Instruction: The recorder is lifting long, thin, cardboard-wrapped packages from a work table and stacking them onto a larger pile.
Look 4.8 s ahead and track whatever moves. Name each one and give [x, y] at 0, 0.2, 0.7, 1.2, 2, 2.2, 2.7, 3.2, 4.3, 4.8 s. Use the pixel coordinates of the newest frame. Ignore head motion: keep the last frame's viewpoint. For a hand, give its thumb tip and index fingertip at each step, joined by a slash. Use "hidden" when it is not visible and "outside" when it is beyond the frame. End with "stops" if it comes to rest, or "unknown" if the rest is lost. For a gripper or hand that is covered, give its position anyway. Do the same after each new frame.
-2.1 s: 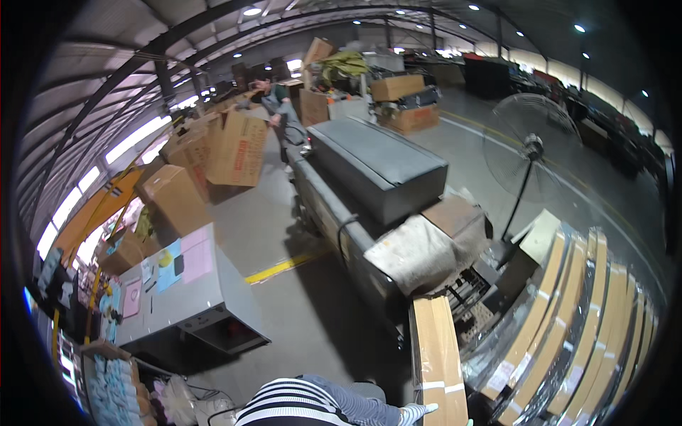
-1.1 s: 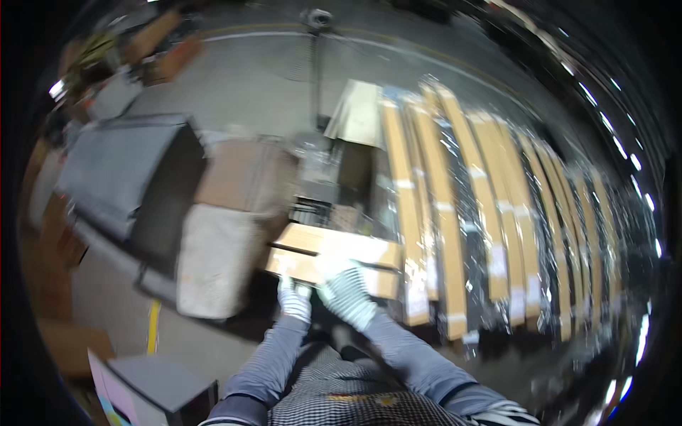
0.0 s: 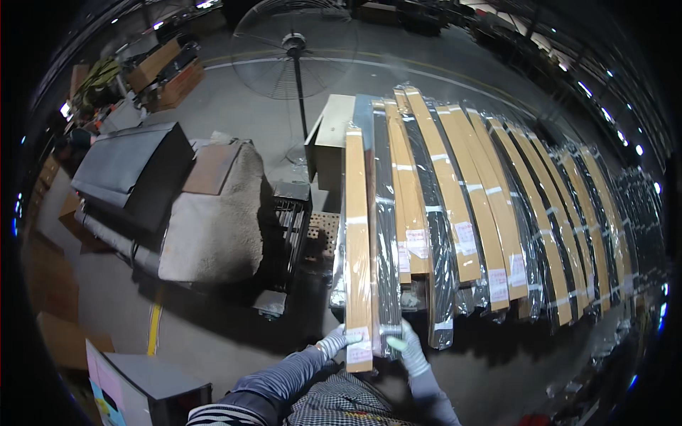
long wrapped cardboard package: [358, 243] [361, 263] [352, 266] [313, 312] [302, 254] [304, 248] hidden hidden hidden hidden
long wrapped cardboard package: [386, 229] [388, 262] [376, 263] [321, 305] [297, 211] [316, 196] [316, 196] hidden hidden hidden
long wrapped cardboard package: [402, 197] [402, 197] [402, 197] [402, 197] [402, 197] [402, 197] [373, 213] [366, 224] [332, 321] [319, 264]
long wrapped cardboard package: [411, 186] [411, 186] [411, 186] [411, 186] [411, 186] [411, 186] [411, 186] [408, 191] [347, 299] [342, 244]
left hand: [364, 338]/[366, 327] [369, 364]/[372, 348] [374, 317]/[374, 312] [362, 350]/[369, 345] [296, 272]/[297, 269] [300, 286]/[306, 286] [336, 311]/[343, 317] [357, 323]/[366, 322] [356, 336]/[360, 336] [311, 271]/[316, 270]
right hand: [391, 337]/[397, 322] [406, 359]/[403, 356] [388, 355]/[417, 329] [409, 366]/[415, 335] [331, 258]/[331, 238] [372, 279]/[387, 258] [371, 304]/[387, 288] [392, 279]/[423, 260] [419, 358]/[423, 320] [377, 282]/[380, 261]

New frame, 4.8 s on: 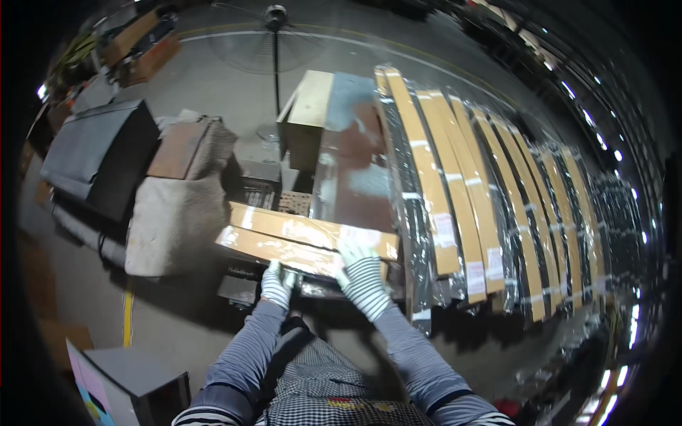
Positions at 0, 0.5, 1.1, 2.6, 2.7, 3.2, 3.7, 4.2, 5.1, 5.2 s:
long wrapped cardboard package: [309, 231] [288, 226] [288, 226] hidden hidden hidden hidden hidden hidden hidden
long wrapped cardboard package: [411, 202] [400, 208] [357, 218] [300, 287] [296, 271] [289, 214] [289, 214] hidden hidden hidden
long wrapped cardboard package: [425, 165] [425, 165] [418, 163] [319, 262] [318, 246] [302, 174] [302, 174] hidden hidden hidden
long wrapped cardboard package: hidden hidden hidden [429, 187] [429, 187] [429, 187] [401, 171] [359, 183] [327, 288] [314, 297]
long wrapped cardboard package: hidden hidden hidden [395, 146] [395, 146] [395, 146] [395, 146] [393, 146] [344, 269] [332, 279]
left hand: [278, 261]/[283, 259] [351, 311]/[356, 310] [355, 318]/[366, 312] [319, 283]/[321, 282] [304, 269]/[306, 267] [345, 271]/[350, 274] [384, 251]/[378, 249] [362, 254]/[357, 251] [363, 326]/[360, 322] [358, 332]/[356, 329]
right hand: [347, 274]/[350, 252] [387, 332]/[403, 321] [407, 265]/[438, 241] [381, 288]/[374, 254] [366, 266]/[360, 234] [412, 285]/[431, 259] [399, 288]/[420, 269] [381, 228]/[409, 212] [402, 363]/[417, 334] [404, 364]/[415, 334]

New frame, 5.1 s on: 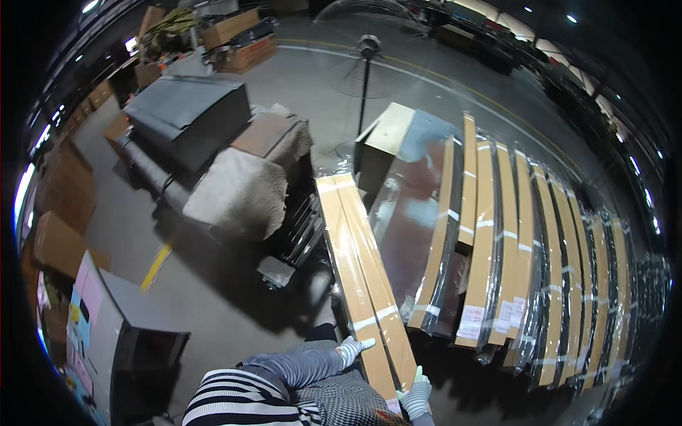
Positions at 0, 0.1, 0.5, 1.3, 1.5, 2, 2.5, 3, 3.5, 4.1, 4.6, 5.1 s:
long wrapped cardboard package: [354, 293] [339, 296] [336, 300] [339, 226] [339, 226] [339, 226] hidden hidden hidden hidden hidden hidden
long wrapped cardboard package: [375, 282] [361, 286] [365, 279] [351, 216] [351, 216] [351, 216] hidden hidden hidden hidden hidden hidden
long wrapped cardboard package: [441, 234] [441, 234] [441, 234] [441, 212] [425, 206] [417, 200] [416, 222] [412, 275] [329, 298] [317, 253] [360, 208] [360, 208]
long wrapped cardboard package: [469, 179] [469, 179] [469, 179] [469, 179] [469, 179] [462, 180] [439, 227] [433, 276] [353, 287] [347, 239] [372, 192] [372, 192]
long wrapped cardboard package: [483, 243] [483, 243] [483, 243] [483, 243] [483, 243] [483, 243] [483, 243] [483, 243] [483, 243] [483, 243] [483, 243] [426, 241]
left hand: [374, 342]/[373, 338] [367, 345]/[366, 342] [340, 295]/[343, 296] [328, 263]/[333, 267] [375, 288]/[381, 297] [386, 289]/[382, 287] [385, 328]/[384, 329] [405, 331]/[403, 329] [369, 355]/[372, 354] [323, 274]/[329, 276] [334, 264]/[340, 270] [396, 328]/[399, 326]
right hand: [396, 392]/[422, 368] [398, 392]/[420, 366] [411, 339]/[416, 303] [432, 262]/[449, 255] [402, 278]/[417, 264] [440, 245]/[466, 236] [391, 344]/[400, 333] [403, 369]/[440, 363] [389, 378]/[412, 349] [368, 287]/[374, 253] [425, 289]/[450, 270] [441, 326]/[473, 313]

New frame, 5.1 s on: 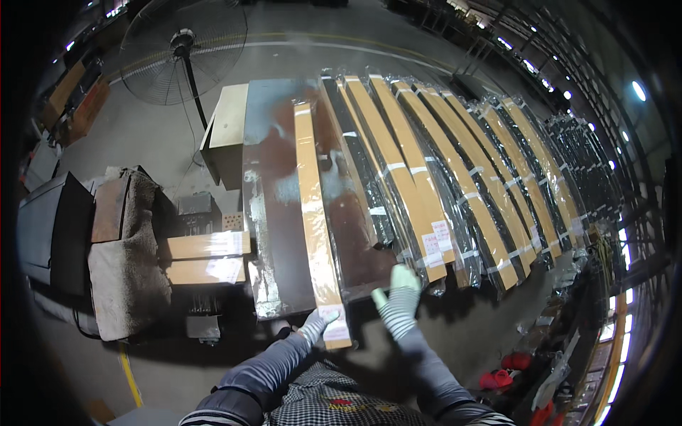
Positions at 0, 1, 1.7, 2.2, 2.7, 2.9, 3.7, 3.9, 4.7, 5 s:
long wrapped cardboard package: [314, 218] [302, 277] [250, 335] [205, 283] [205, 227] [205, 227] hidden hidden hidden hidden
long wrapped cardboard package: [392, 197] [317, 263] [257, 308] [218, 251] [207, 207] [207, 207] hidden hidden hidden hidden
long wrapped cardboard package: [356, 160] [356, 160] [356, 160] [356, 160] [356, 160] [334, 167] [335, 243] [336, 259] [249, 332] [216, 328]
long wrapped cardboard package: hidden hidden hidden hidden hidden [367, 184] [357, 233] [353, 244] [268, 305] [228, 303]
left hand: [337, 314]/[339, 309] [331, 312]/[332, 308] [286, 329]/[293, 327] [221, 289]/[231, 285] [269, 289]/[279, 290] [299, 280]/[308, 282] [353, 328]/[360, 328] [356, 306]/[354, 303] [313, 327]/[318, 322] [262, 308]/[272, 304]
right hand: [376, 293]/[399, 267] [361, 345]/[382, 314] [353, 328]/[337, 290] [271, 264]/[256, 247] [378, 242]/[401, 223] [343, 260]/[357, 248] [383, 331]/[408, 305] [383, 333]/[405, 304] [377, 319]/[369, 289] [325, 302]/[311, 271]

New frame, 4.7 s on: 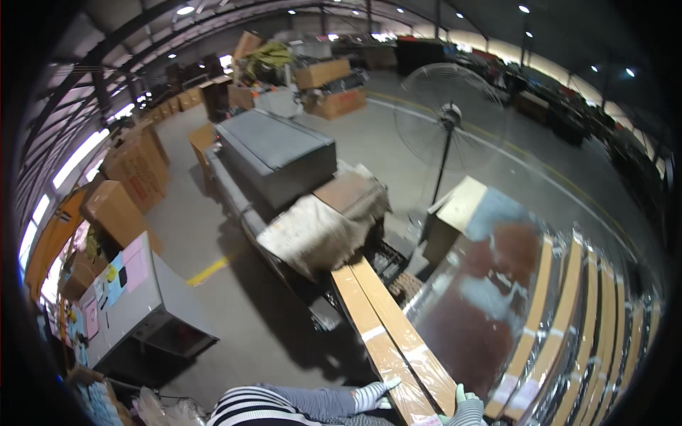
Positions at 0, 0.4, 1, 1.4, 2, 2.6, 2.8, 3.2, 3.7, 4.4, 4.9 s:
long wrapped cardboard package: [375, 339] [361, 316] [444, 286] [444, 286] hidden hidden hidden hidden hidden hidden hidden
long wrapped cardboard package: [405, 335] [388, 311] [463, 272] [463, 272] hidden hidden hidden hidden hidden hidden hidden
long wrapped cardboard package: [531, 325] [531, 325] [531, 325] [494, 325] [471, 339] [427, 360] [396, 358] [391, 359] [402, 310] [408, 308] [408, 308]
long wrapped cardboard package: hidden hidden hidden [524, 328] [516, 335] [452, 353] [422, 353] [415, 342] [422, 302] [416, 290] [416, 290]
long wrapped cardboard package: hidden hidden hidden hidden [531, 345] [531, 345] [531, 345] [531, 345] [531, 345] [523, 347] [485, 345]
long wrapped cardboard package: hidden hidden hidden hidden hidden hidden hidden hidden hidden [549, 376] [556, 359]
left hand: [398, 382]/[402, 384] [381, 342]/[387, 347] [377, 322]/[387, 330] [441, 383]/[441, 379] [429, 404]/[431, 403] [423, 407]/[424, 405] [409, 410]/[408, 410] [395, 356]/[401, 360] [373, 309]/[378, 307] [415, 377]/[413, 384] [426, 396]/[427, 403]
right hand: [440, 414]/[460, 390] [426, 373]/[440, 346] [447, 348]/[465, 334] [431, 400]/[449, 386] [450, 413]/[480, 409] outside outside [434, 400]/[452, 370] [423, 332]/[425, 313] [458, 425]/outside outside/[525, 425]

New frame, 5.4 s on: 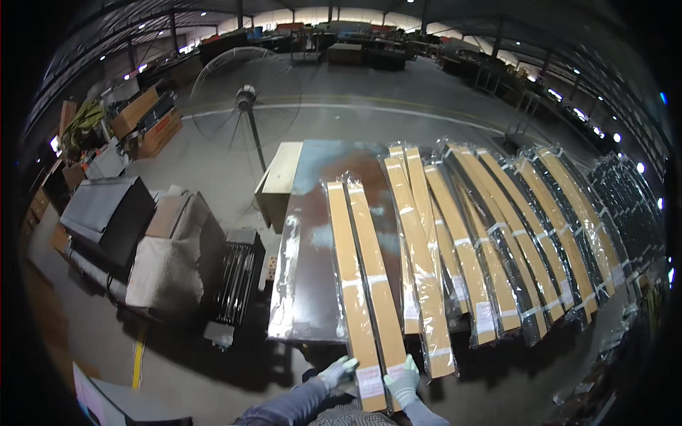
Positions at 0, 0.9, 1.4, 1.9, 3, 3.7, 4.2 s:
long wrapped cardboard package: [353, 293] [278, 344] [269, 324] [243, 291] hidden hidden hidden
long wrapped cardboard package: [378, 288] [291, 321] [278, 297] [260, 273] hidden hidden hidden
long wrapped cardboard package: [422, 266] [422, 266] [422, 266] [422, 266] [350, 308] [295, 347] [271, 329]
long wrapped cardboard package: hidden [398, 236] [398, 236] [398, 236] [378, 294] [302, 325] [284, 303]
left hand: [359, 360]/[362, 361] [312, 361]/[312, 360] [257, 315]/[254, 315] [230, 300]/[236, 301] [345, 345]/[358, 350] [333, 367]/[336, 363] [250, 323]/[268, 319]
right hand: [394, 375]/[413, 358] [367, 383]/[366, 347] [313, 324]/[302, 288] [275, 282]/[270, 269] [396, 385]/[426, 361] [388, 386]/[390, 351] [321, 326]/[310, 295]

